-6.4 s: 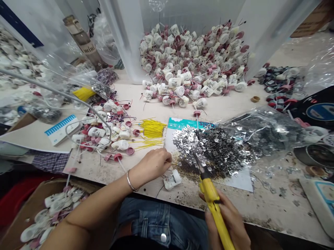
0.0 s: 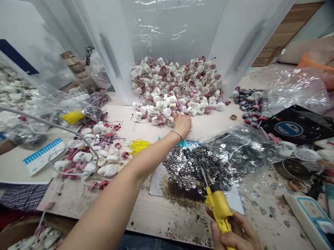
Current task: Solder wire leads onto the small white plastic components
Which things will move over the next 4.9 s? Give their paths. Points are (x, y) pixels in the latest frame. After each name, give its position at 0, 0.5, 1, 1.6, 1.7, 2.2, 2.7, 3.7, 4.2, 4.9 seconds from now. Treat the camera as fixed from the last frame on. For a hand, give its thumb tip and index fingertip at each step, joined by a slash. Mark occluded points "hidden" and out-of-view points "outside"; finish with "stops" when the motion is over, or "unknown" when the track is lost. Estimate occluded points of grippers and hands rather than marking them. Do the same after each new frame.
yellow soldering iron: (219, 206) (231, 194) (188, 192) (176, 191) (177, 190) (173, 192) (194, 203) hidden hidden (208, 216)
white plastic component with pink cap: (187, 152) (191, 179) (175, 207) (164, 211) (164, 210) (167, 203) (174, 203) (176, 199) (177, 198) (177, 201)
left hand: (195, 123)/(188, 122) (198, 180)/(197, 188) (165, 226)/(174, 204) (153, 222)/(155, 231) (149, 230)/(153, 233) (140, 227)/outside (161, 226)/(162, 231) (170, 206)/(171, 210) (169, 207)/(170, 213) (173, 213)/(172, 205)
right hand: (209, 222)/(217, 239) (211, 206)/(226, 228) (186, 208)/(189, 222) (172, 207)/(175, 216) (172, 206)/(177, 215) (176, 210)/(169, 207) (187, 219)/(193, 235) unknown

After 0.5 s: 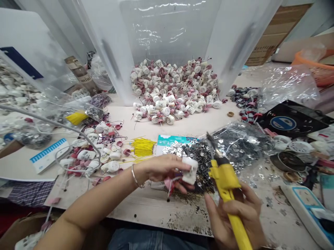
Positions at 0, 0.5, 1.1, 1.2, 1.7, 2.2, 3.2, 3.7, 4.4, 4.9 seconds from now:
yellow soldering iron: (226, 182) (187, 182) (176, 183) (177, 182) (174, 185) (193, 194) hidden hidden (206, 204) (185, 191)
white plastic component with pink cap: (189, 170) (175, 197) (165, 201) (165, 201) (168, 195) (174, 195) (176, 191) (177, 190) (177, 193) (173, 203)
left hand: (196, 170)/(195, 178) (166, 213)/(174, 194) (155, 212)/(157, 221) (152, 219)/(155, 222) (142, 218)/(139, 241) (163, 217)/(163, 222) (170, 198)/(172, 202) (170, 199)/(171, 205) (174, 204)/(173, 197) (169, 186)/(171, 187)
right hand: (208, 194)/(222, 211) (185, 197)/(188, 209) (173, 197)/(176, 205) (172, 197)/(177, 204) (177, 202)/(170, 199) (187, 209)/(192, 222) unknown

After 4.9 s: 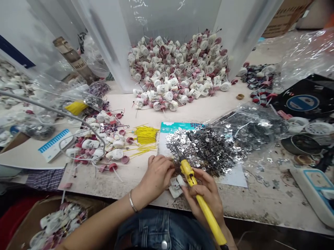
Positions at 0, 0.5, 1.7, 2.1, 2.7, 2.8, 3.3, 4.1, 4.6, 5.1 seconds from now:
yellow soldering iron: (189, 175) (200, 179) (195, 199) (198, 202) (182, 180) (185, 180) (198, 167) (223, 161) (222, 168) (199, 187)
left hand: (173, 171)/(175, 172) (176, 162)/(176, 164) (169, 170)/(169, 175) (169, 170)/(169, 176) (169, 170)/(168, 175) (168, 170)/(168, 176) (152, 155)/(153, 156) (191, 162)/(191, 165) (191, 154)/(189, 159) (162, 162)/(165, 164)
right hand: (188, 187)/(191, 196) (200, 195)/(202, 201) (209, 218)/(199, 204) (210, 220)/(204, 211) (182, 194)/(181, 198) (186, 190)/(184, 193) (199, 177)/(195, 174) (213, 172)/(214, 174) (214, 178)/(217, 183) (206, 205)/(203, 192)

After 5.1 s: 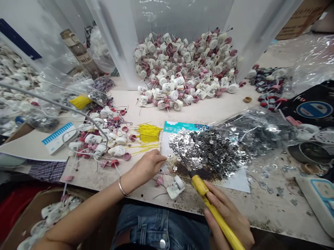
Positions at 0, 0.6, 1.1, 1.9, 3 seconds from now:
yellow soldering iron: (201, 189) (188, 185) (187, 184) (195, 174) (194, 162)
white plastic component with pink cap: (175, 187) (175, 187) (175, 187) (175, 187) (179, 172)
short yellow wire lead: (169, 160) (168, 161) (169, 161) hidden (163, 176)
left hand: (164, 161)/(167, 163) (163, 159)/(164, 163) (164, 158)/(165, 162) (165, 168)/(167, 172) (160, 179)/(166, 176)
right hand: (208, 207)/(206, 194) (200, 202)/(192, 187) (199, 202)/(191, 186) (190, 187)/(189, 189) (184, 172)/(189, 176)

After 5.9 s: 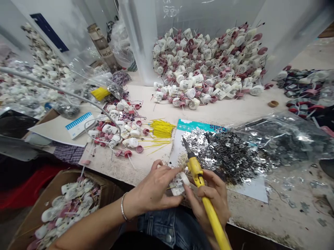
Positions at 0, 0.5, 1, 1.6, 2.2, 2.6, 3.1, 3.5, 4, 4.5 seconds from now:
yellow soldering iron: (196, 172) (194, 168) (218, 175) (229, 166) (234, 169) (246, 174) (203, 167) (210, 176) (205, 164) (208, 173)
white plastic component with pink cap: hidden hidden hidden (199, 118) (197, 84) (217, 91) (188, 178) (192, 179) (192, 180) (191, 176)
left hand: (178, 196)/(182, 170) (109, 191)/(110, 185) (187, 100)/(189, 93) (190, 120)/(192, 117) (191, 90)/(189, 87) (209, 96)/(212, 93) (180, 185)/(182, 173) (161, 171)/(165, 171) (170, 166)/(171, 185) (156, 176)/(161, 177)
right hand: (190, 186)/(195, 196) (191, 181)/(193, 190) (213, 187)/(215, 201) (219, 176)/(227, 191) (224, 179)/(232, 194) (234, 184)/(245, 200) (195, 181)/(203, 188) (204, 188)/(208, 197) (199, 178)/(206, 185) (204, 187)/(209, 197)

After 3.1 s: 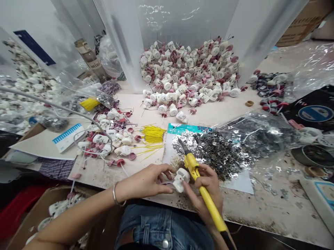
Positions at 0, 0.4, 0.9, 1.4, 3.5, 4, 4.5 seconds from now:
yellow soldering iron: (193, 167) (200, 175) (195, 164) (198, 172) hidden (218, 203) (204, 177)
left hand: (173, 188)/(175, 176) (154, 176)/(159, 176) (162, 170)/(165, 189) (150, 182)/(156, 182) (178, 185)/(179, 188) (178, 184)/(179, 187) (183, 198)/(181, 181)
right hand: (187, 182)/(194, 188) (195, 188)/(199, 196) (190, 178)/(197, 185) (196, 187)/(200, 195) unknown

